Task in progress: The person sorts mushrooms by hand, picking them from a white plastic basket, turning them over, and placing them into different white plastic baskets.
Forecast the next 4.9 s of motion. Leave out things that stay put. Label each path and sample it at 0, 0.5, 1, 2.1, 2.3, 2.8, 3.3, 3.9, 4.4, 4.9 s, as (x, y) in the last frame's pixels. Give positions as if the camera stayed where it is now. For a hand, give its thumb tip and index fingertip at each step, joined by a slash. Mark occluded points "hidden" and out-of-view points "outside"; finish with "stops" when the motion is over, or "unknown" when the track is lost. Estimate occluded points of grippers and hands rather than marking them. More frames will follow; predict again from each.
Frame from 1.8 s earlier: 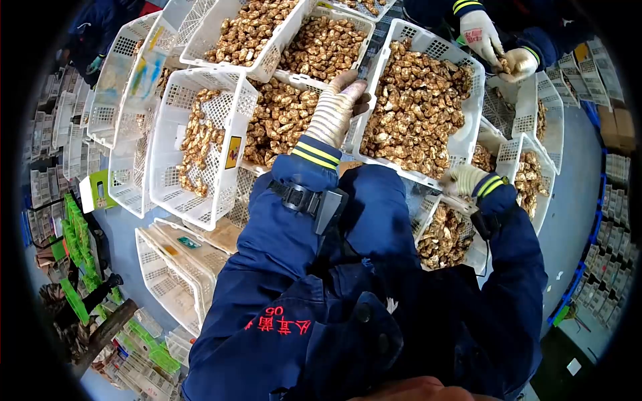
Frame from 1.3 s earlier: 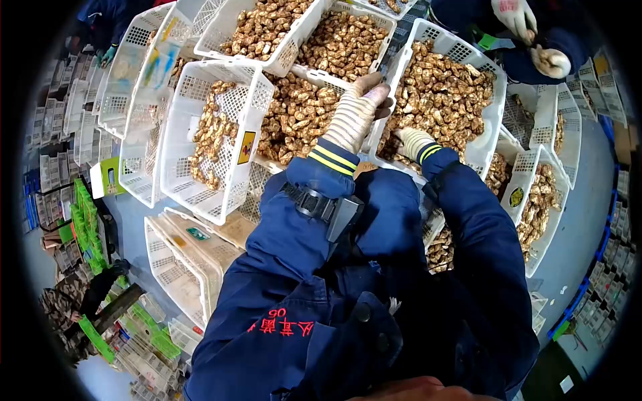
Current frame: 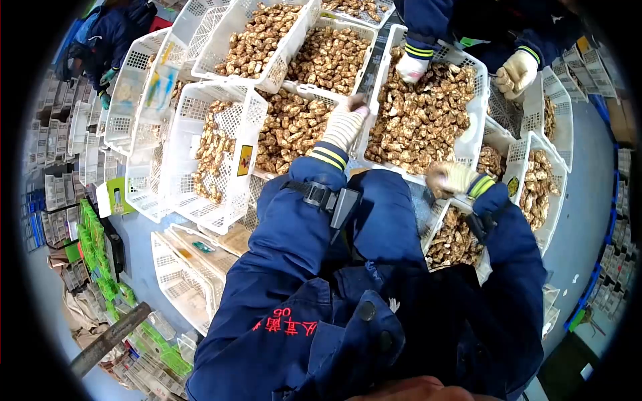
handful of brown mushrooms: hidden hidden hidden (303, 90) (320, 108) (383, 131) (364, 131) (389, 131) (388, 132) (385, 135)
left hand: (367, 108)/(364, 95) (333, 121)/(335, 114) (360, 113)/(359, 108) (302, 83)/(308, 73) (321, 84)/(328, 79) (373, 116)/(378, 112) (360, 111)/(357, 103) (384, 121)/(384, 116) (386, 123)/(384, 113) (382, 122)/(379, 118)
right hand: (433, 184)/(428, 178) (409, 151)/(408, 144) (459, 183)/(457, 178) (390, 161)/(396, 152) (392, 154)/(398, 147) (403, 120)/(398, 115) (391, 120)/(395, 103) (403, 129)/(396, 114) (398, 127)/(392, 119) (394, 139)/(400, 117)

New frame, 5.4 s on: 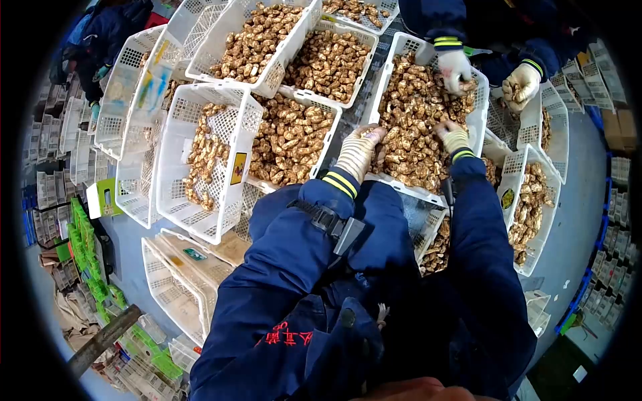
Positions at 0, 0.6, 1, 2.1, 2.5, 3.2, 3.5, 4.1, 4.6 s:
handful of brown mushrooms: (377, 150) (378, 150) (379, 151) (366, 126) (364, 121) (367, 130) (366, 128) (359, 122) (378, 139)
small bunch of pale brown mushrooms: hidden hidden hidden hidden hidden hidden (416, 154) (399, 100) (397, 112)
left hand: (382, 129)/(381, 127) (382, 129)/(382, 127) (383, 130)/(382, 127) (360, 109)/(360, 107) (358, 108)/(358, 106) (365, 114)/(364, 111) (364, 112)/(362, 108) (353, 109)/(348, 105) (376, 120)/(382, 118)
right hand: (437, 130)/(441, 120) (420, 155)/(430, 138) (443, 133)/(456, 123) (405, 132)/(408, 123) (383, 127)/(387, 109) (425, 152)/(416, 130) (420, 147)/(415, 139) (412, 76)/(391, 80) (427, 94)/(398, 91)

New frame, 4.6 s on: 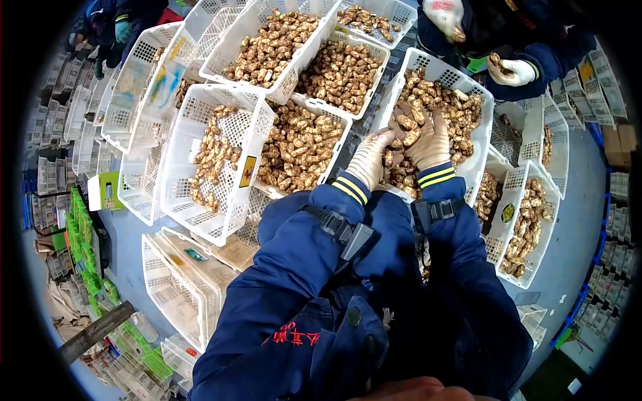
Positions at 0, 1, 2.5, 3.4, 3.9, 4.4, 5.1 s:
handful of brown mushrooms: (391, 150) (372, 127) (398, 139) (493, 213) (424, 220) (275, 65) hidden
small bunch of pale brown mushrooms: (409, 125) (415, 96) (411, 128) hidden hidden hidden hidden
left hand: (390, 132)/(396, 131) (346, 107)/(369, 103) (387, 121)/(400, 120) (455, 205)/(464, 206) (411, 190)/(427, 195) (262, 60)/(282, 67) (353, 105)/(357, 107)
right hand: (439, 110)/(412, 105) (429, 96)/(416, 90) (396, 131)/(409, 111) (516, 202)/(497, 184) (453, 220)/(443, 191) (447, 182)/(444, 172) (392, 141)/(400, 125)

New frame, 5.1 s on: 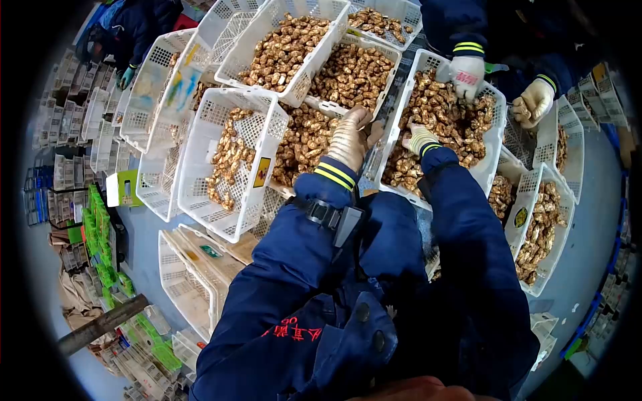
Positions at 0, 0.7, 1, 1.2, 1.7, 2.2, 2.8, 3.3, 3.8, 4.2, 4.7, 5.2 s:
large round-capped mushroom: (409, 122) (415, 126) (389, 118) (380, 111) (365, 102) (370, 104) (398, 120) (387, 115) (479, 240) hidden hidden hidden
long pale-stemmed mushroom: hidden hidden hidden hidden hidden (421, 172) (412, 142) (401, 136) (468, 258) hidden hidden hidden
left hand: (359, 108)/(364, 110) (408, 146)/(390, 122) (399, 138)/(387, 125) (395, 129)/(379, 119) (383, 115)/(367, 111) (388, 119)/(369, 113) (405, 139)/(394, 125) (398, 133)/(382, 121) (473, 260)/(469, 226) (435, 173)/(431, 163) (400, 119)/(401, 112) (380, 106)/(380, 100)
right hand: (403, 143)/(411, 127) (414, 132)/(422, 118) (410, 138)/(412, 133) (412, 144)/(410, 140) (425, 172)/(433, 164) (424, 184)/(424, 168) (429, 152)/(433, 131) (419, 160)/(416, 149) (493, 259)/(498, 243) (469, 190)/(474, 176) (460, 165)/(464, 155) (450, 167)/(449, 153)

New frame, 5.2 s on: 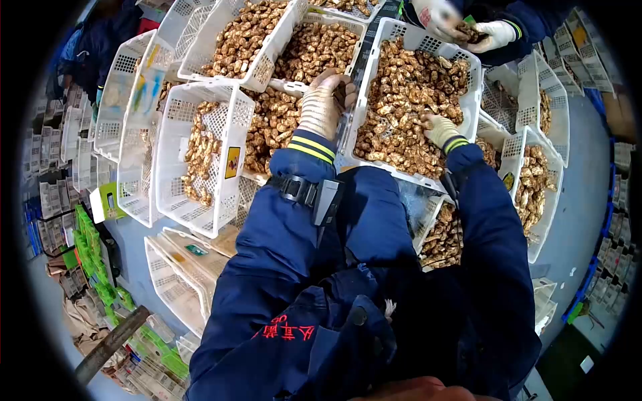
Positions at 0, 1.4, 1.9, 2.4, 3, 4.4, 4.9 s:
small brown mushroom: hidden hidden (398, 144) (451, 168) hidden hidden hidden
small brown mushroom: hidden hidden hidden hidden (398, 158) (457, 183) hidden
right hand: (427, 135)/(424, 120) (409, 140)/(409, 125) (392, 148)/(393, 141) (450, 175)/(446, 161) (408, 164)/(397, 158) (455, 188)/(456, 179) (390, 132)/(383, 112)

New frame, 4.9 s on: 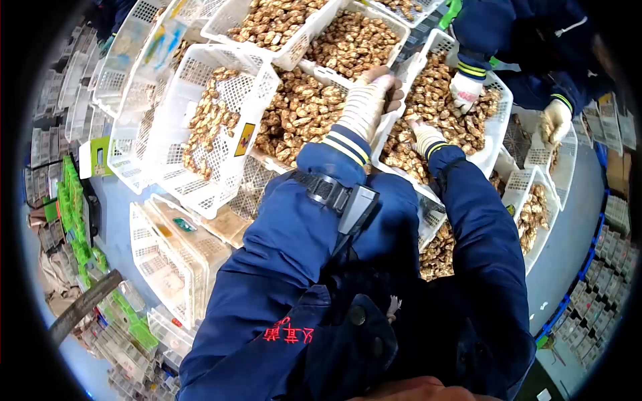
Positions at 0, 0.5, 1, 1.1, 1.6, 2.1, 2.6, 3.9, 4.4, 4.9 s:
small brown mushroom: hidden hidden hidden hidden hidden (419, 118) (448, 138) hidden hidden hidden
small brown mushroom: hidden hidden hidden hidden hidden hidden hidden (420, 129) (422, 134) (441, 141)
left hand: (390, 77)/(390, 70) (390, 77)/(391, 71) (390, 78)/(391, 72) (390, 78)/(391, 72) (390, 78)/(391, 72) (392, 79)/(392, 73) (391, 77)/(393, 72) (394, 79)/(393, 73) (391, 80)/(391, 73) (402, 87)/(398, 81)
right hand: (415, 143)/(412, 121) (410, 147)/(411, 125) (412, 148)/(412, 128) (420, 138)/(422, 120) (433, 125)/(433, 120) (424, 126)/(424, 116) (446, 149)/(449, 130) (421, 136)/(424, 119) (420, 134)/(418, 132) (443, 146)/(440, 136)

